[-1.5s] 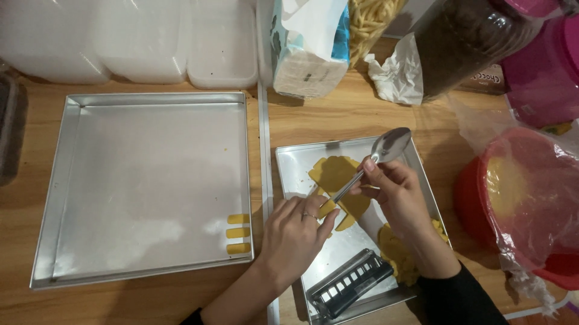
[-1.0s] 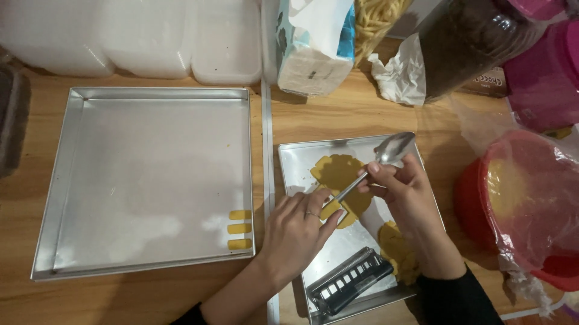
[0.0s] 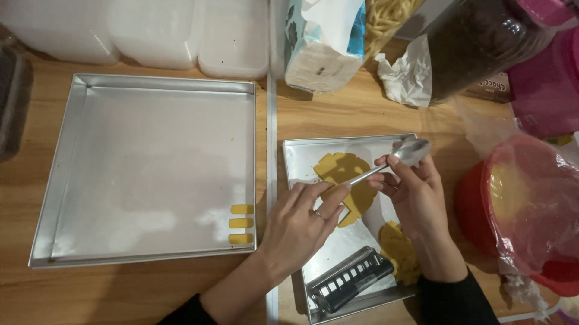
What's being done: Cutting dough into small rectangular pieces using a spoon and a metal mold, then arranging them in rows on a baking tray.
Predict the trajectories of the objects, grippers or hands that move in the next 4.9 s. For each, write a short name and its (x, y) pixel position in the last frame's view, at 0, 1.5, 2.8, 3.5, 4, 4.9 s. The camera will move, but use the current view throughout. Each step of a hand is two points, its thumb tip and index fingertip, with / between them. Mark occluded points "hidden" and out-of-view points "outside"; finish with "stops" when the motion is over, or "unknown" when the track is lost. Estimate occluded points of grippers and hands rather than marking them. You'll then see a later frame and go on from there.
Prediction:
rectangular yellow dough piece: (333, 193) (346, 198) (343, 209) (338, 209) (337, 208) (330, 207)
left hand: (339, 204)/(346, 185) (345, 207)/(338, 185) (349, 217)/(348, 194) (347, 211)/(344, 192) (347, 213)/(344, 198) (344, 210)/(331, 199)
right hand: (391, 161)/(394, 151) (405, 156)/(409, 145) (391, 159)/(393, 150) (389, 160)/(391, 150) (389, 159)/(391, 149) (385, 163)/(387, 155)

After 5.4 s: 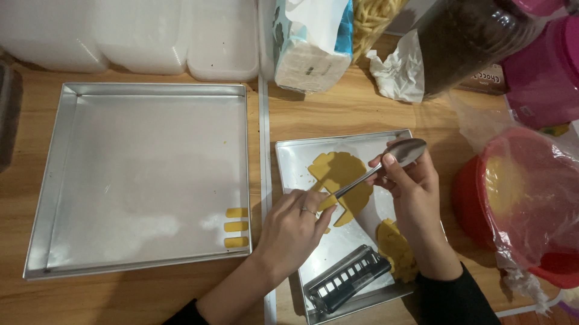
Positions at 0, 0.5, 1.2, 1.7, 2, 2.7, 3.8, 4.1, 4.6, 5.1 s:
metal spoon: (375, 170) (378, 168) (376, 169) (373, 169) (372, 170) (365, 173) (369, 172) (376, 169) (393, 164) (390, 163)
rectangular yellow dough piece: (327, 203) (329, 202) (328, 202) (327, 203) (326, 204) (321, 208) (322, 205) (327, 202) (346, 191) (341, 189)
left hand: (333, 207)/(323, 199) (333, 207)/(324, 198) (332, 207)/(323, 198) (334, 208)/(323, 198) (339, 210)/(323, 197) (333, 206)/(322, 201) (337, 210)/(322, 195) (333, 207)/(321, 200) (337, 210)/(324, 192) (336, 207)/(327, 188)
right hand: (385, 157)/(388, 149) (388, 156)/(391, 148) (384, 158)/(388, 153) (381, 158)/(385, 149) (381, 159)/(382, 153) (372, 163)/(375, 160) (378, 161)/(380, 159) (385, 157)/(388, 153) (407, 153)/(412, 149) (404, 152)/(409, 147)

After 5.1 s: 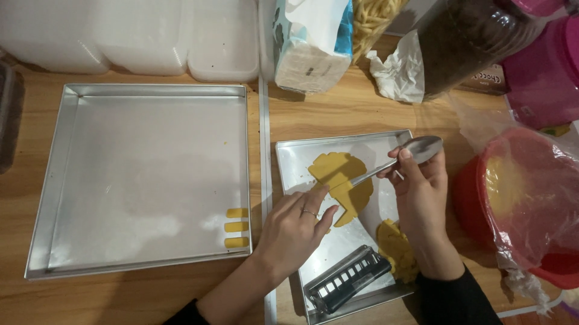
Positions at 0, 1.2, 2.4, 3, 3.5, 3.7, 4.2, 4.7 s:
metal spoon: (390, 163) (385, 167) (373, 172) (377, 171) (386, 171) (393, 169) (402, 167) (399, 168)
rectangular yellow dough piece: (341, 190) (337, 199) (327, 203) (327, 203) (327, 203) (327, 202) (328, 199) (249, 161)
left hand: (336, 207)/(327, 188) (341, 212)/(329, 187) (333, 207)/(331, 191) (334, 207)/(332, 193) (333, 206)/(329, 191) (333, 206)/(330, 190) (334, 207)/(329, 189) (251, 167)/(256, 151)
right hand: (404, 152)/(409, 148) (395, 154)/(401, 152) (382, 161)/(390, 153) (387, 159)/(394, 156) (402, 156)/(412, 154) (413, 153)/(427, 150) (426, 151)/(439, 147) (418, 151)/(434, 150)

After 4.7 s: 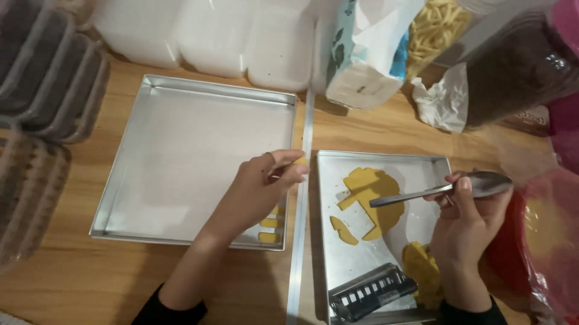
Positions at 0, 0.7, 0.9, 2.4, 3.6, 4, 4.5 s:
metal spoon: (439, 190) (437, 192) (437, 191) (438, 187) (432, 183) (431, 183) (427, 180)
rectangular yellow dough piece: (299, 162) (277, 188) (278, 194) (277, 201) (279, 199) (279, 198) (275, 197)
left hand: (304, 167)/(305, 154) (272, 188)/(275, 190) (272, 193)/(275, 197) (268, 193)/(277, 195) (272, 198)/(277, 196) (273, 196)/(281, 196) (269, 201)/(283, 194)
right hand: (462, 177)/(478, 177) (457, 178)/(474, 176) (457, 178)/(474, 175) (456, 174)/(476, 167) (452, 174)/(469, 165) (451, 173)/(467, 166) (439, 174)/(459, 159)

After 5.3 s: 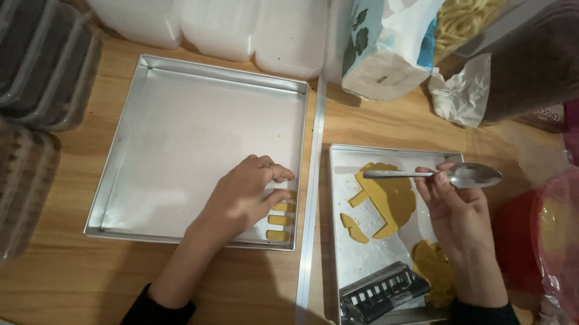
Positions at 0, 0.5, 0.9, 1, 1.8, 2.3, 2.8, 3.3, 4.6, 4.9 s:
metal spoon: (431, 174) (435, 172) (438, 172) (438, 172) (445, 175) (485, 175) (455, 179) (434, 178) (424, 177) (422, 177)
left hand: (287, 194)/(291, 180) (291, 194)/(293, 175) (291, 181)/(292, 166) (291, 179)/(294, 166) (351, 202)/(371, 188) (342, 205)/(358, 186) (342, 201)/(353, 183) (361, 211)/(352, 191) (360, 210)/(352, 205) (356, 212)/(352, 209)
right hand: (436, 179)/(438, 169) (445, 171)/(444, 158) (431, 180)/(438, 159) (433, 179)/(434, 163) (425, 183)/(424, 177) (459, 182)/(460, 177) (434, 183)/(440, 181) (417, 181)/(425, 178) (407, 182)/(416, 178) (404, 183)/(413, 180)

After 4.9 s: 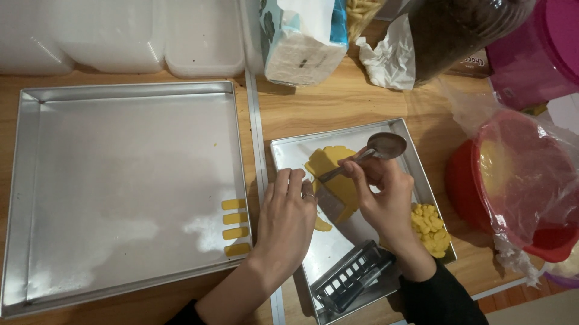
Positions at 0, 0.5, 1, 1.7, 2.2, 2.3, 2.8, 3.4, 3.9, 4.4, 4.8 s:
left hand: (311, 203)/(307, 201) (300, 206)/(306, 206) (302, 209)/(305, 196) (301, 203)/(306, 192) (299, 201)/(307, 191) (298, 203)/(306, 204) (297, 198)/(306, 195) (302, 201)/(307, 200) stops
right hand: (345, 167)/(354, 162) (351, 160)/(359, 155) (353, 158)/(361, 156) (354, 155)/(362, 152) (357, 155)/(361, 150) (355, 155)/(361, 151) (353, 155)/(360, 150) (349, 158)/(352, 153) (348, 159)/(353, 156) stops

